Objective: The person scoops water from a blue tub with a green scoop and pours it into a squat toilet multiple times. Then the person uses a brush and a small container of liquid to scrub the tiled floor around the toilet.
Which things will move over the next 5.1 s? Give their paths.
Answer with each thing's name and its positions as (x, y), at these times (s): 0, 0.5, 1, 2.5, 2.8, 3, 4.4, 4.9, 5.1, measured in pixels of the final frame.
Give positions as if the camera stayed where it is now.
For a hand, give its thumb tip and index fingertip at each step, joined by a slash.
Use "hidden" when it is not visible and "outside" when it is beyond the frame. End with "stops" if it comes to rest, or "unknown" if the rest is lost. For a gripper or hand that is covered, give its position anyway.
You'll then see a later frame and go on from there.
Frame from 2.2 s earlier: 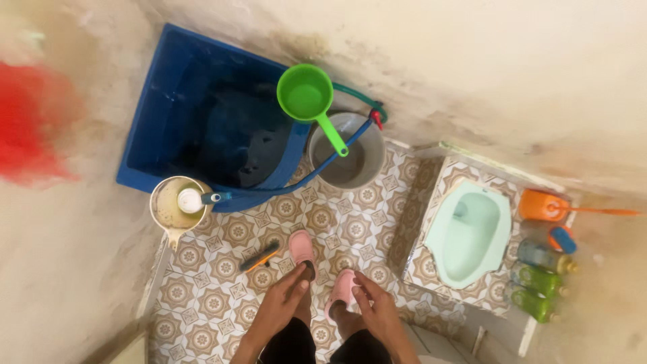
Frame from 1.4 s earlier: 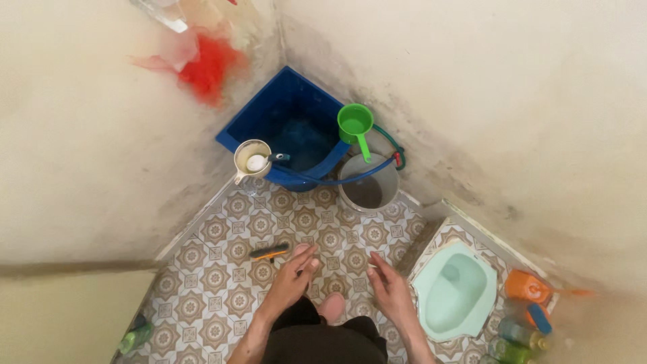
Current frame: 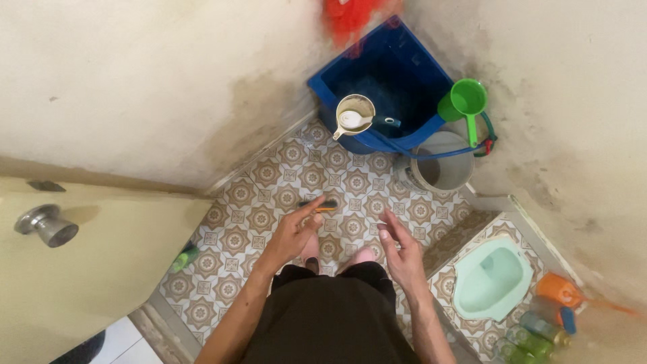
left hand: (320, 219)/(322, 198) (293, 201)/(296, 182) (243, 204)/(248, 188) (261, 202)/(268, 186) (288, 218)/(297, 203) (304, 234)/(314, 217) (344, 349)/(359, 333) (387, 289)/(397, 280) (398, 260)/(406, 252)
right hand: (382, 230)/(386, 210) (357, 208)/(363, 188) (314, 197)/(318, 178) (328, 221)/(335, 208) (345, 252)/(354, 237) (353, 272)/(366, 257) outside (388, 340)/(407, 337) (399, 316)/(419, 315)

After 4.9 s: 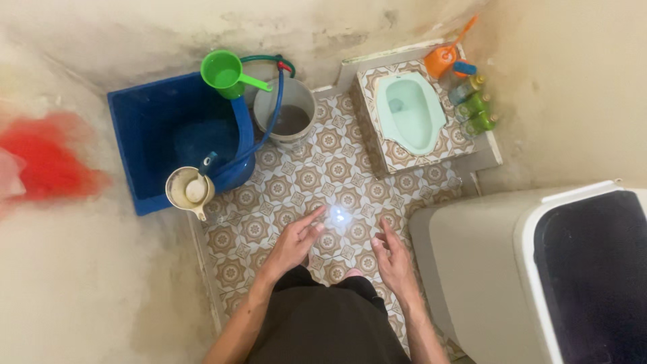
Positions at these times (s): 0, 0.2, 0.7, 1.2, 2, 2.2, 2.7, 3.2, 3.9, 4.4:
cream plastic dipper: (189, 189) (189, 189) (189, 189) (189, 189) (189, 189) (159, 165) (171, 181) (214, 170) (311, 135) (334, 143)
white scrub brush with teal handle: (201, 178) (201, 178) (201, 178) (201, 178) (201, 178) (175, 159) (186, 172) (231, 164) (322, 140) (338, 153)
left hand: (321, 228)/(324, 208) (303, 202)/(306, 185) (291, 164)/(296, 152) (293, 154)/(295, 144) (184, 163)/(184, 158) (165, 178)/(162, 184) (172, 187)/(175, 190) (200, 181)/(201, 179) (284, 128)/(283, 127) (310, 131)/(309, 123)
right hand: (374, 242)/(383, 220) (358, 222)/(368, 200) (344, 188)/(356, 171) (345, 166)/(354, 150) (242, 142)/(245, 126) (226, 138)/(228, 120) (275, 148)/(280, 132) (287, 150)/(293, 134) (341, 146)/(351, 135) (350, 162)/(362, 164)

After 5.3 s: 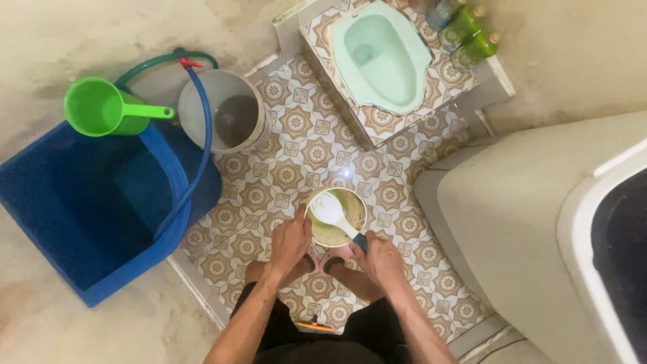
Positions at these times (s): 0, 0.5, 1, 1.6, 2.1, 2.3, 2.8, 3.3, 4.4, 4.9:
cream plastic dipper: (336, 217) (334, 200) (330, 176) (329, 168) (331, 165) (327, 158) (320, 153) stops
white scrub brush with teal handle: (341, 221) (340, 201) (334, 177) (333, 169) (334, 170) (338, 165) (361, 155) (340, 118) (336, 114) (361, 162)
left hand: (307, 218)/(302, 205) (312, 200)/(309, 190) (316, 177)/(314, 171) (316, 169)/(314, 164) (318, 165)/(315, 166) (316, 161)/(312, 161) (311, 157)/(306, 156) stops
right hand: (353, 245)/(366, 243) (347, 217)/(356, 216) (338, 189)/(345, 189) (335, 180)/(341, 179) (338, 179)/(342, 176) (345, 175)/(347, 177) (362, 167)/(366, 162) (341, 127)/(343, 131) (337, 123)/(340, 125) (365, 174)/(368, 168)

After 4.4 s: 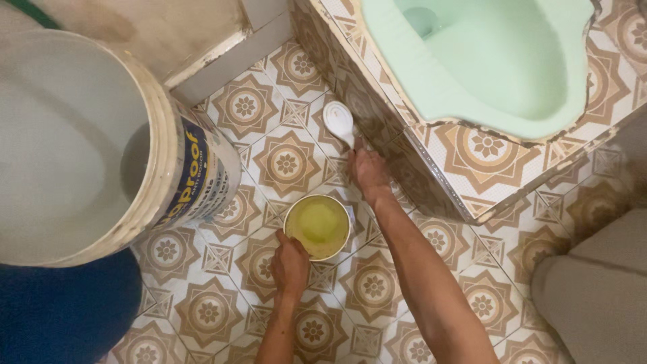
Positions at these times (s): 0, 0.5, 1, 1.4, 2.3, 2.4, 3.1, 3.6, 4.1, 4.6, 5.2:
cream plastic dipper: (316, 227) (316, 225) (316, 227) (318, 230) (318, 230) (316, 230) (320, 228) (318, 228) (322, 226) (324, 223) (325, 215)
white scrub brush with teal handle: (346, 132) (416, 235) (374, 167) (354, 144) (361, 150) (341, 125) (435, 244) (353, 137) (383, 174) (425, 228) (344, 128)
right hand: (350, 151)/(357, 154) (428, 262)/(432, 243) (384, 191)/(385, 200) (364, 165)/(367, 161) (370, 173)/(373, 183) (348, 145)/(354, 149) (454, 274)/(457, 255) (361, 156)/(365, 156) (394, 199)/(397, 188) (441, 254)/(444, 238) (350, 147)/(358, 152)

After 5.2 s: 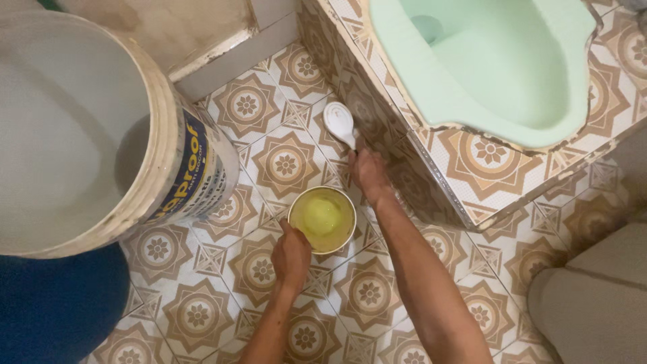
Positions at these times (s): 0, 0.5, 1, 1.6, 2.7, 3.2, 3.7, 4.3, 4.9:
cream plastic dipper: (321, 219) (319, 203) (322, 210) (321, 216) (322, 214) (318, 215) (320, 221) (322, 225) (327, 227)
white scrub brush with teal handle: (346, 133) (408, 233) (434, 261) (337, 218) (381, 192) (325, 109) (393, 224) (345, 156) (415, 264)
left hand: (298, 231)/(288, 227) (295, 214)/(286, 208) (326, 235)/(287, 199) (332, 252)/(283, 200) (332, 254)/(282, 199) (329, 258)/(279, 203) (330, 259)/(282, 204) (328, 262)/(282, 206) (334, 265)/(289, 208)
right hand: (350, 153)/(358, 158) (420, 264)/(426, 246) (450, 287)/(455, 271) (350, 233)/(353, 226) (394, 218)/(391, 201) (336, 125)/(338, 127) (408, 258)/(406, 234) (354, 180)/(353, 164) (428, 298)/(428, 274)

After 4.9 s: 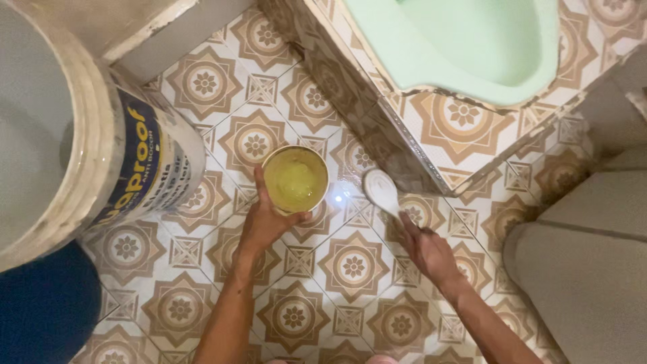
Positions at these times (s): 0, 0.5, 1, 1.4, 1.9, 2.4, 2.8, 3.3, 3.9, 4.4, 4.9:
cream plastic dipper: (295, 179) (358, 195) (396, 211) (406, 209) (400, 213) (406, 214) (403, 213) (401, 219) (406, 222) (401, 226) (400, 223)
white scrub brush with teal handle: (390, 203) (456, 213) (501, 158) (493, 161) (495, 165) (502, 168) (459, 194) (488, 211) (444, 269) (506, 159) (479, 178)
left hand: (308, 216)/(253, 166) (363, 235)/(316, 174) (399, 251)/(359, 185) (409, 248)/(371, 182) (404, 252)/(365, 188) (409, 252)/(372, 189) (403, 251)/(366, 186) (398, 258)/(370, 188) (403, 260)/(374, 188) (398, 262)/(368, 191) (397, 260)/(370, 188)
right hand: (406, 234)/(404, 211) (460, 237)/(460, 225) (503, 174)/(501, 166) (495, 182)/(493, 174) (496, 180)/(491, 190) (502, 187)/(496, 183) (454, 218)/(455, 205) (482, 235)/(486, 224) (442, 296)/(452, 279) (506, 170)/(479, 180) (468, 204)/(475, 192)

